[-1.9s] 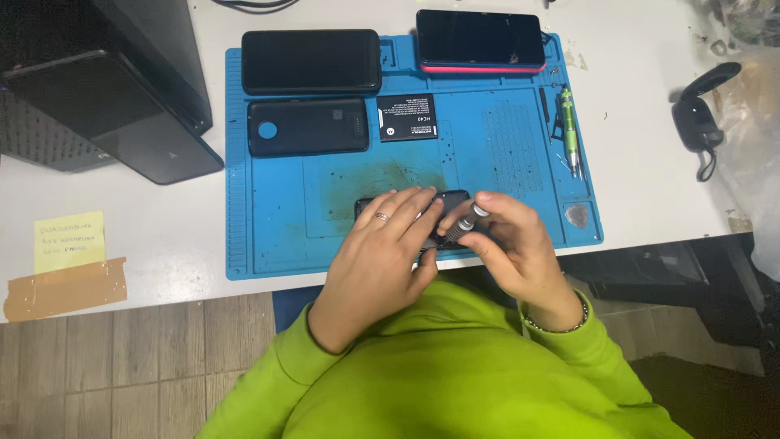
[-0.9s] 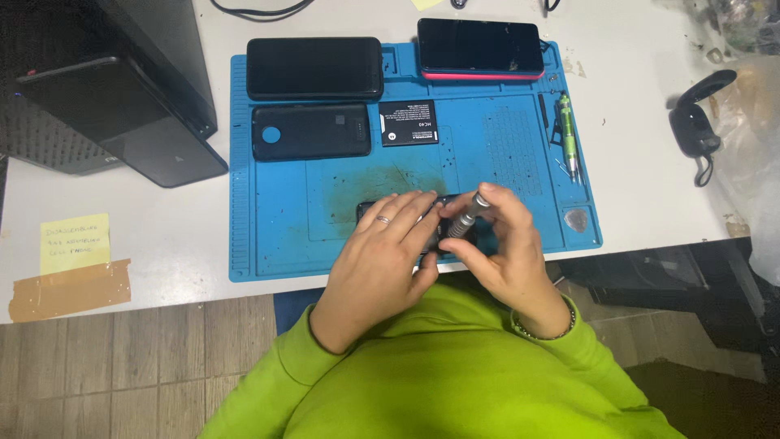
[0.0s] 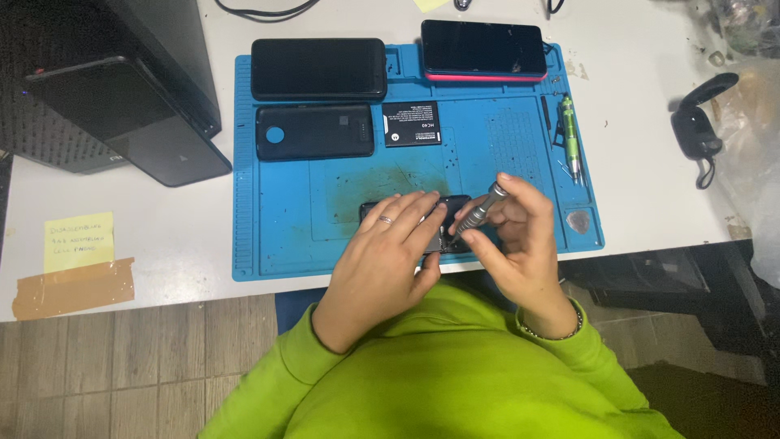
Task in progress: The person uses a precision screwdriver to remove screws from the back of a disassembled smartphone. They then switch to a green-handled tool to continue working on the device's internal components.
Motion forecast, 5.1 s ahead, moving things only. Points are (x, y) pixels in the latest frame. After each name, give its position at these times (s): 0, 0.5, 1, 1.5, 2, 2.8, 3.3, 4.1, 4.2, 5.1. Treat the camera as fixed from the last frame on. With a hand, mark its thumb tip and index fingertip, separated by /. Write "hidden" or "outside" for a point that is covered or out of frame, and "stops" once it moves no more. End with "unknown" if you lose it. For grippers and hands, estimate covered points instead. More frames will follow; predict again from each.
silver precision screwdriver: (475, 216) (486, 214) (502, 210) (512, 209) (529, 201) (513, 221) stops
left hand: (433, 257)/(445, 210) (440, 256)/(448, 233) (420, 229)/(427, 224) (404, 185)/(411, 176) (448, 261)/(450, 216) (442, 258)/(447, 214) stops
right hand: (468, 234)/(505, 174) (475, 231)/(527, 175) (487, 227)/(547, 175) (497, 225)/(565, 173) (517, 214)/(579, 164) (498, 239)/(539, 188) (499, 240)/(529, 193) (497, 243)/(528, 194) stops

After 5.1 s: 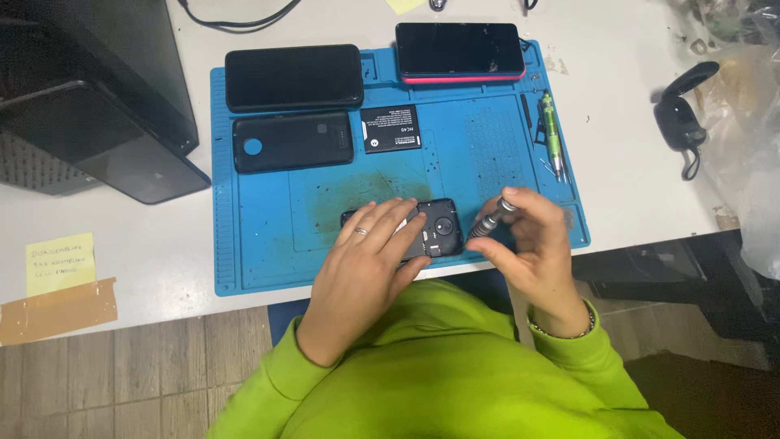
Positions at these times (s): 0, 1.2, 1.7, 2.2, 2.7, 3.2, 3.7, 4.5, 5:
silver precision screwdriver: (487, 223) (481, 222) (489, 222) (490, 223) (488, 222) (493, 212) (496, 208) (556, 185) (549, 186)
left hand: (423, 262)/(424, 218) (423, 263)/(424, 219) (423, 263)/(424, 219) (423, 262)/(424, 218) (423, 263)/(424, 219) (428, 262)/(427, 220) (401, 223)/(403, 222) (378, 204)/(378, 196) (382, 220)/(391, 202)
right hand: (473, 243)/(509, 189) (480, 239)/(500, 192) (485, 237)/(507, 193) (487, 237)/(514, 193) (485, 237)/(514, 187) (487, 227)/(544, 176) (481, 222)/(552, 180) (543, 193)/(615, 165) (533, 196)/(601, 167)

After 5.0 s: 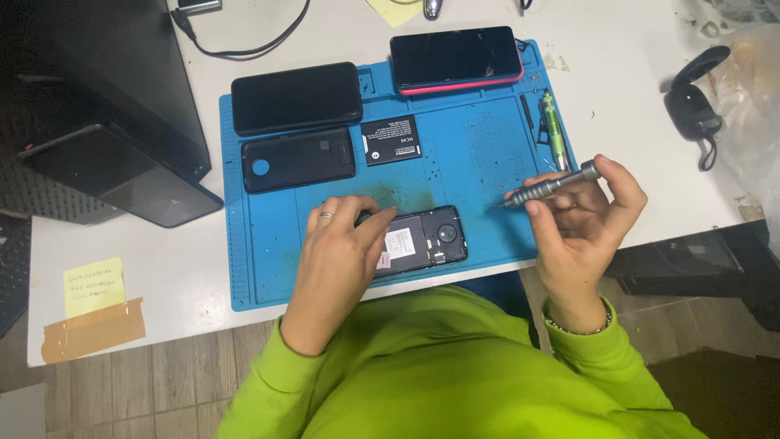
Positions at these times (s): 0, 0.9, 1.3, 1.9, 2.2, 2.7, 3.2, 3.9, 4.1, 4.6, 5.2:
silver precision screwdriver: (547, 188) (541, 172) (519, 185) (537, 184) (511, 172) stops
green-handled screwdriver: (555, 132) (555, 132) (555, 132) (555, 132) (555, 134) (600, 92) (497, 179) (488, 203) stops
left hand: (384, 230)/(392, 212) (381, 229)/(392, 216) (381, 233)/(389, 219) (384, 237)/(388, 220) (385, 239)/(390, 222) (384, 238)/(387, 221) (417, 273)/(417, 229) stops
right hand: (532, 199)/(597, 166) (536, 197)/(576, 131) (524, 195)/(535, 160) (536, 186)/(566, 155) (553, 141)/(582, 120) (579, 119)/(603, 85) (479, 198)/(523, 139) (478, 220)/(512, 170) (482, 224)/(500, 180) (481, 221)/(501, 175) (473, 228)/(501, 176)

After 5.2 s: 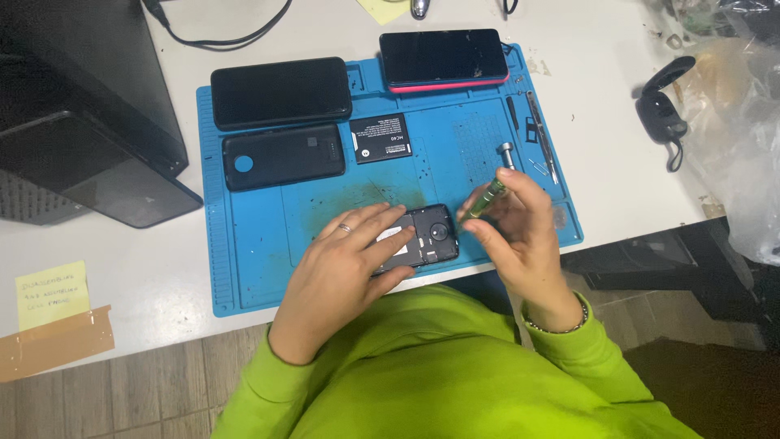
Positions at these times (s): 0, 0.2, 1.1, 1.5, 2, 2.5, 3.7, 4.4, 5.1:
green-handled screwdriver: (481, 202) (481, 209) (483, 204) (483, 205) (482, 204) (485, 202) (492, 202) (490, 203) (553, 193)
left hand: (411, 272)/(410, 232) (411, 271)/(411, 233) (410, 273)/(410, 233) (410, 273)/(410, 233) (409, 273)/(409, 233) (409, 273)/(409, 234) (411, 273)/(411, 232) (412, 273)/(411, 233) (454, 237)/(447, 251)
right hand: (469, 227)/(500, 176) (476, 226)/(498, 183) (468, 229)/(502, 178) (466, 233)/(504, 180) (467, 228)/(505, 176) (475, 226)/(510, 170) (478, 224)/(518, 171) (477, 224)/(514, 173) (522, 207)/(599, 165)

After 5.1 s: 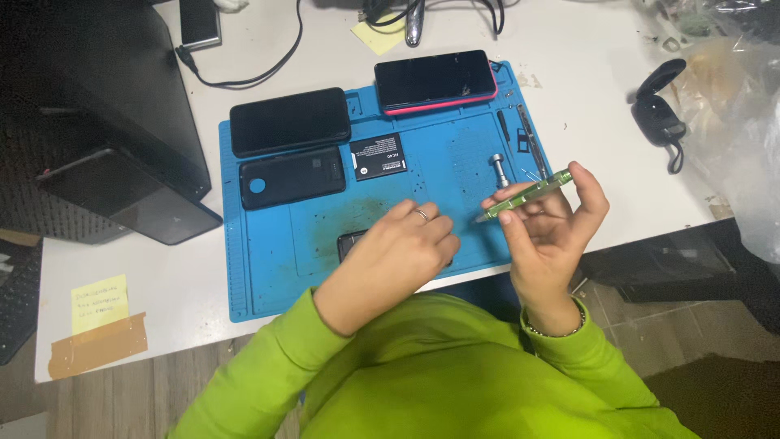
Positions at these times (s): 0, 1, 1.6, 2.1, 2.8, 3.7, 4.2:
left hand: (442, 243)/(435, 255) (456, 244)/(461, 242) (441, 251)/(447, 238) (441, 246)/(446, 235) (435, 219)/(442, 214) (401, 247)/(408, 213) (389, 278)/(384, 231)
right hand: (503, 211)/(568, 168) (516, 206)/(597, 166) (517, 204)/(601, 167) (517, 205)/(602, 166) (518, 205)/(602, 167) (517, 206)/(599, 164) (506, 204)/(575, 164)

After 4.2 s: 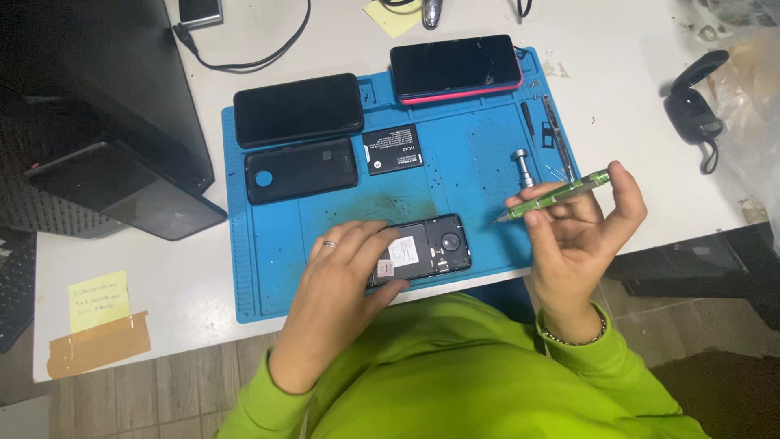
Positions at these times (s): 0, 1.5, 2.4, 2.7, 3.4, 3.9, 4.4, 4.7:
green-handled screwdriver: (556, 196) (566, 223) (499, 330) (497, 329) (502, 332) (518, 329) (610, 206) (610, 202)
left hand: (402, 282)/(397, 233) (445, 190)/(454, 198) (455, 252)/(470, 267) (454, 256)/(465, 269) (451, 256)/(466, 250) (453, 243)/(463, 240) (472, 186)/(471, 188) (474, 180)/(472, 178)
right hand: (531, 208)/(612, 169) (530, 229)/(638, 194) (538, 359)/(520, 350) (540, 358)/(521, 348) (510, 341)/(544, 374) (489, 324)/(554, 365) (583, 198)/(632, 202) (581, 192)/(628, 196)

